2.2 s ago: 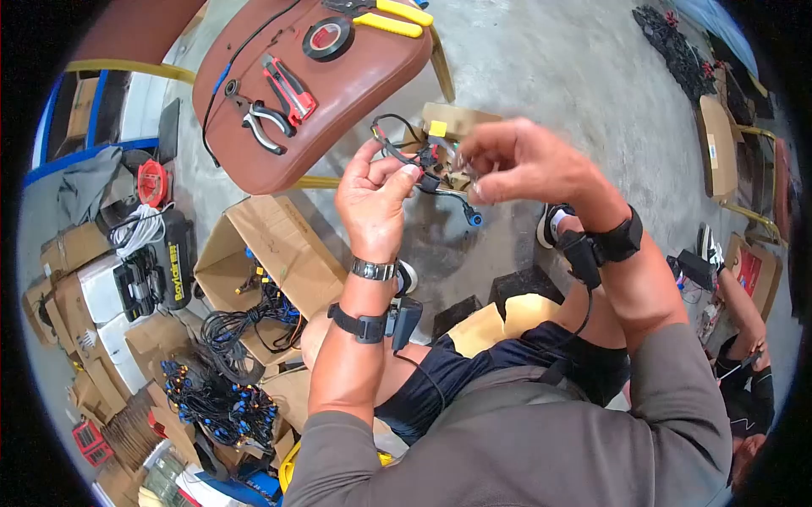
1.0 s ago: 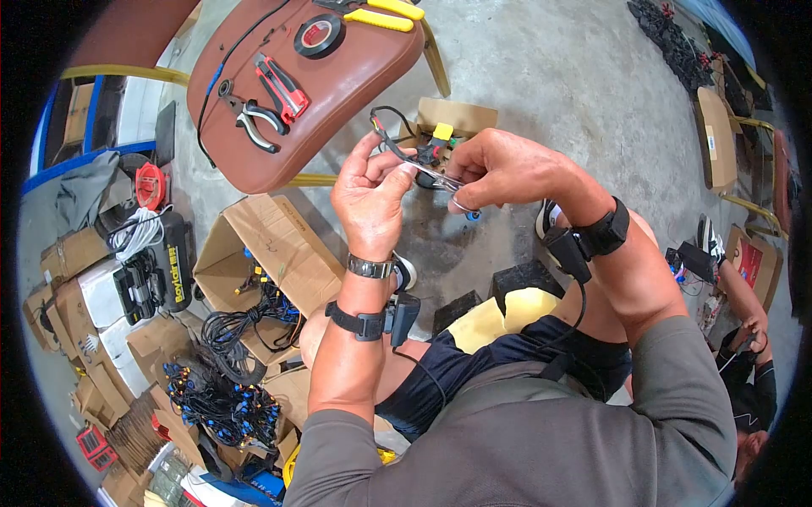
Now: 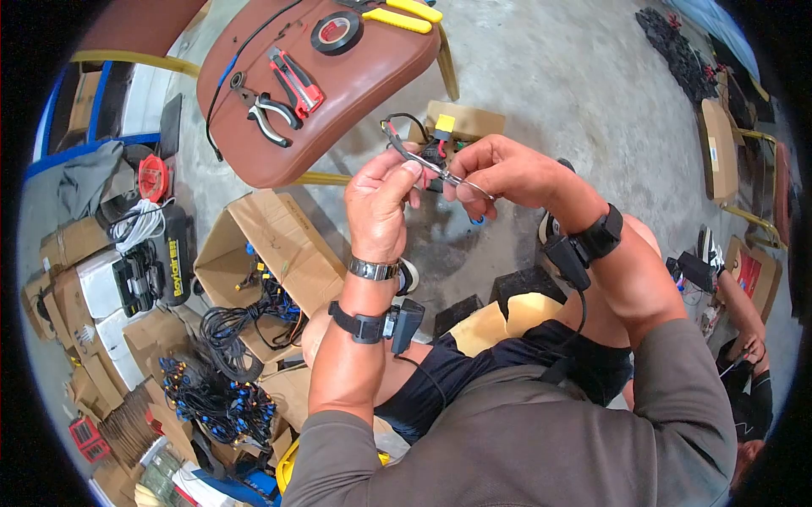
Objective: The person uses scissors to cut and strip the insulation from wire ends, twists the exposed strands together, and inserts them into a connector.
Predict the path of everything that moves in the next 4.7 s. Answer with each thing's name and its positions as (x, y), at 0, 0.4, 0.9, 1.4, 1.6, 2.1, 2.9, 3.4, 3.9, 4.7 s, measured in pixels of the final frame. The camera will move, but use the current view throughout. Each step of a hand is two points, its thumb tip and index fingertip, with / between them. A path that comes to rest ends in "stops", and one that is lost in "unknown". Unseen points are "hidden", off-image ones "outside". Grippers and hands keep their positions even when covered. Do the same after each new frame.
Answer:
small silver scissors: (448, 177) (447, 175) (454, 177) (452, 178) (451, 178) (451, 178) (453, 181) (456, 178) (468, 183) (460, 187)
black wire harness with yellow and blue connectors: (416, 156) (411, 155) (415, 155) (416, 157) (415, 157) (416, 159) (416, 160) (421, 158) (428, 163) (433, 165)
left hand: (411, 164)/(412, 148) (406, 160)/(416, 155) (409, 161)/(417, 152) (412, 164)/(420, 155) (411, 162)/(418, 153) (412, 165)/(418, 153) (411, 165)/(422, 153) (421, 169)/(431, 157) (432, 178)/(437, 161) (430, 175)/(438, 159)
right hand: (456, 192)/(460, 201) (459, 188)/(462, 197) (459, 187)/(464, 198) (460, 189)/(463, 198) (460, 190)/(464, 199) (460, 191)/(464, 199) (460, 194)/(464, 202) (464, 190)/(468, 203) (478, 194)/(481, 207) (474, 213)/(484, 217)

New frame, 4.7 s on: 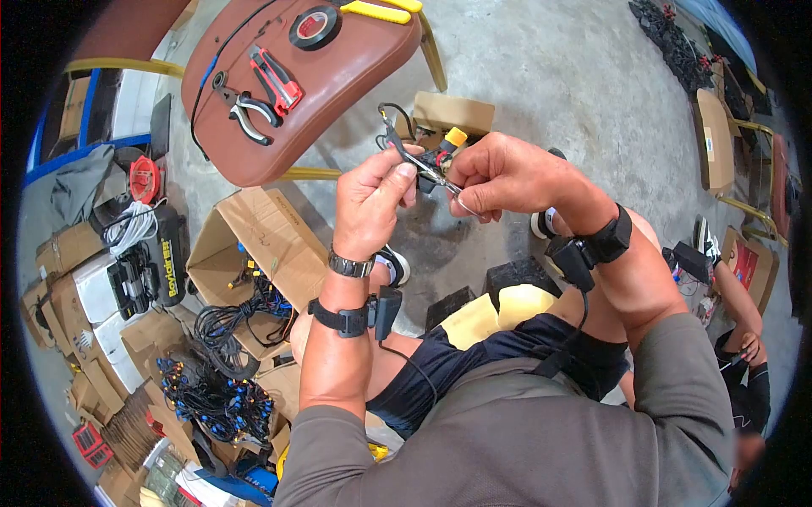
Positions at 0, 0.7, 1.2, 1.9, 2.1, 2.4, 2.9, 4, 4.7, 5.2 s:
small silver scissors: (440, 180) (441, 181) (441, 176) (438, 178) (433, 182) (424, 187) (396, 195) (325, 65) stops
black wire harness with yellow and blue connectors: (412, 158) (412, 154) (410, 151) (407, 151) (402, 153) (396, 156) (355, 172) (303, 220) (334, 214) (365, 204)
left hand: (410, 169)/(418, 152) (409, 162)/(417, 152) (415, 164)/(416, 146) (413, 165)/(413, 151) (402, 164)/(406, 151) (393, 165)/(399, 163) (354, 181)/(361, 174) (304, 220)/(317, 231) (331, 206)/(341, 225) (359, 198)/(368, 215)
right hand: (455, 206)/(466, 210) (448, 198)/(457, 203) (450, 193)/(462, 201) (447, 201)/(458, 205) (443, 208)/(448, 204) (437, 211)/(434, 197) (419, 223)/(400, 206) (328, 65)/(321, 57) unknown

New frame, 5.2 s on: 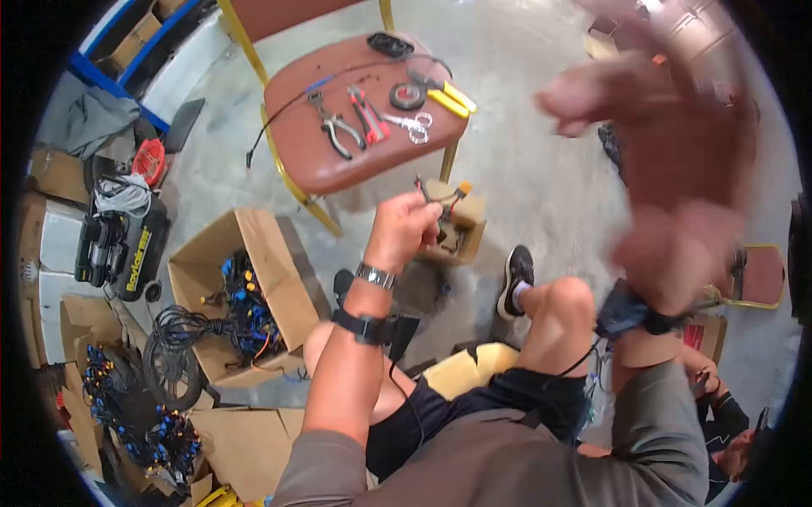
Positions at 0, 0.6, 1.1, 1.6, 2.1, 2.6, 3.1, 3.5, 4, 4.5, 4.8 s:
black wire harness with yellow and blue connectors: (438, 207) (461, 211) (470, 215) (461, 217) (465, 215) (474, 247) (472, 246) (478, 227) (459, 212) (464, 207) (468, 213)
left hand: (436, 201)/(435, 216) (461, 223)/(463, 224) (467, 235)/(465, 234) (461, 237)/(460, 224) (471, 226)/(462, 231) (493, 282)/(485, 271) (484, 285)/(480, 273) (476, 244)/(472, 238) (462, 227)/(456, 227) (472, 226)/(468, 226) (478, 230)/(473, 233)
right hand: (626, 223)/(625, 30) (479, 217)/(473, 209) (495, 221)/(485, 214) (485, 233)/(473, 230) (488, 238)/(479, 231) (512, 262)/(505, 259) (518, 250)/(511, 248) (507, 237)/(501, 232) (494, 225)/(484, 210) (493, 238)/(477, 218) (490, 237)/(486, 224)

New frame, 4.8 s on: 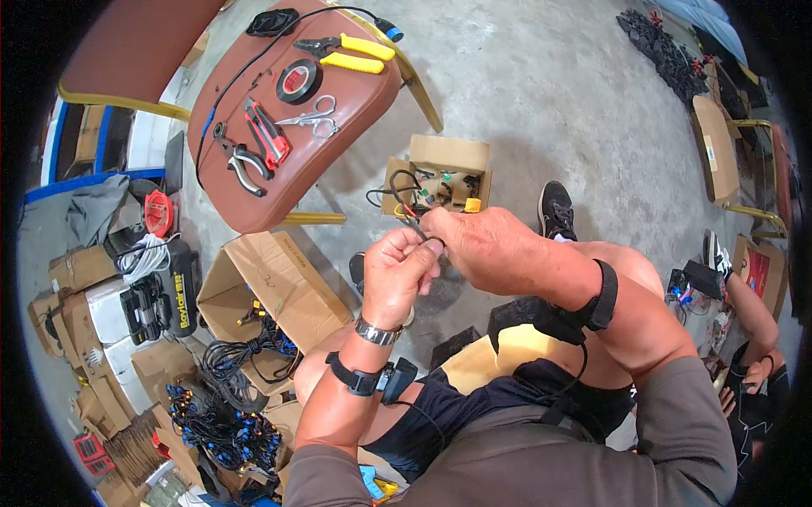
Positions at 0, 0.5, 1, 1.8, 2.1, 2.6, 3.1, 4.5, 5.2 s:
black wire harness with yellow and blue connectors: (414, 223) (423, 265) (435, 278) (435, 245) (426, 248) (430, 269) (434, 283) (394, 239) (388, 231)
left hand: (434, 243)/(428, 250) (447, 288)/(439, 299) (442, 315)/(426, 319) (445, 269)/(448, 259) (435, 271)/(443, 255) (436, 289)/(442, 274) (436, 303)/(439, 303) (392, 241)/(397, 217) (386, 236)/(390, 233)
right hand: (454, 249)/(442, 234) (459, 291)/(470, 278) (483, 281)/(494, 265) (458, 258)/(464, 252) (459, 271)/(452, 264) (457, 289)/(460, 278) (470, 283)/(473, 277) (430, 228)/(423, 206) (415, 242)/(412, 243)

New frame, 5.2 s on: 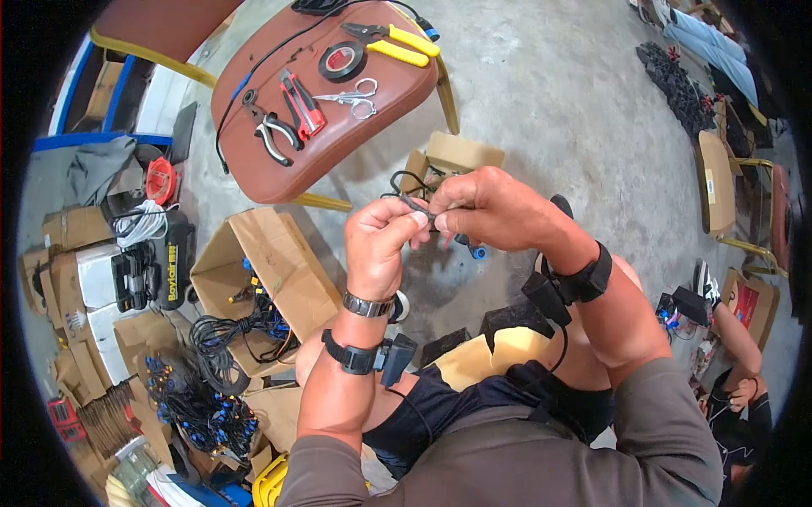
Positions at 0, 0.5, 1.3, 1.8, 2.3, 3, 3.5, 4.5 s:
black wire harness with yellow and blue connectors: (420, 210) (419, 197) (421, 183) stops
left hand: (417, 215)/(421, 213) (409, 198)/(418, 194) (430, 199)/(427, 178) (427, 209)/(423, 174) (422, 205)/(408, 158) (420, 207)/(407, 156) (414, 197)/(404, 163) (414, 194)/(404, 164)
right hand: (445, 224)/(441, 225) (445, 205)/(436, 209) (442, 198)/(445, 200) (440, 200)/(442, 205) (437, 192)/(439, 199) (432, 193)/(442, 206) (435, 197)/(439, 200) (437, 200)/(443, 203)

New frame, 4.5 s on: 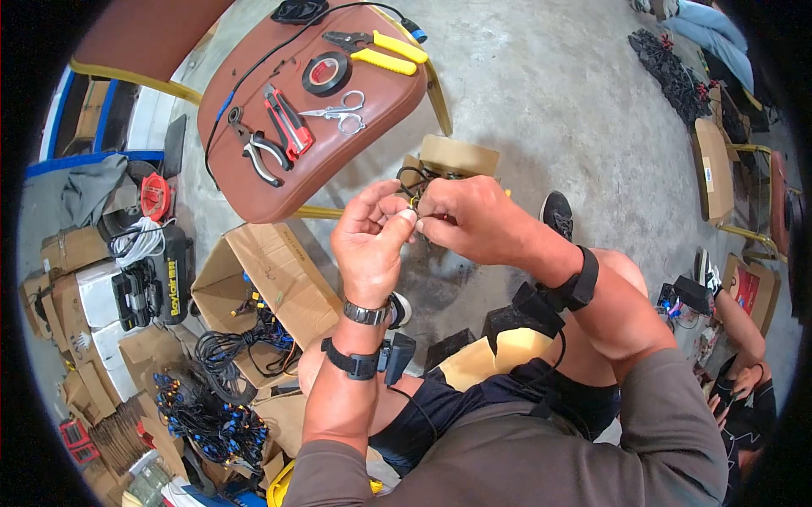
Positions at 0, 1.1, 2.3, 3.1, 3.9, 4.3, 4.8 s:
black wire harness with yellow and blue connectors: (415, 204) (422, 218) (419, 222) stops
left hand: (408, 213)/(395, 183) (419, 226)/(408, 182) (412, 233)/(398, 189) (396, 226)/(386, 192) (414, 230)/(400, 191) (411, 227)/(404, 197) (400, 224)/(399, 215)
right hand: (432, 219)/(438, 221) (438, 224)/(437, 223) (431, 220)/(425, 223) (434, 242)/(439, 239) (435, 221)/(442, 216) (433, 220)/(440, 214) (434, 232)/(442, 234)

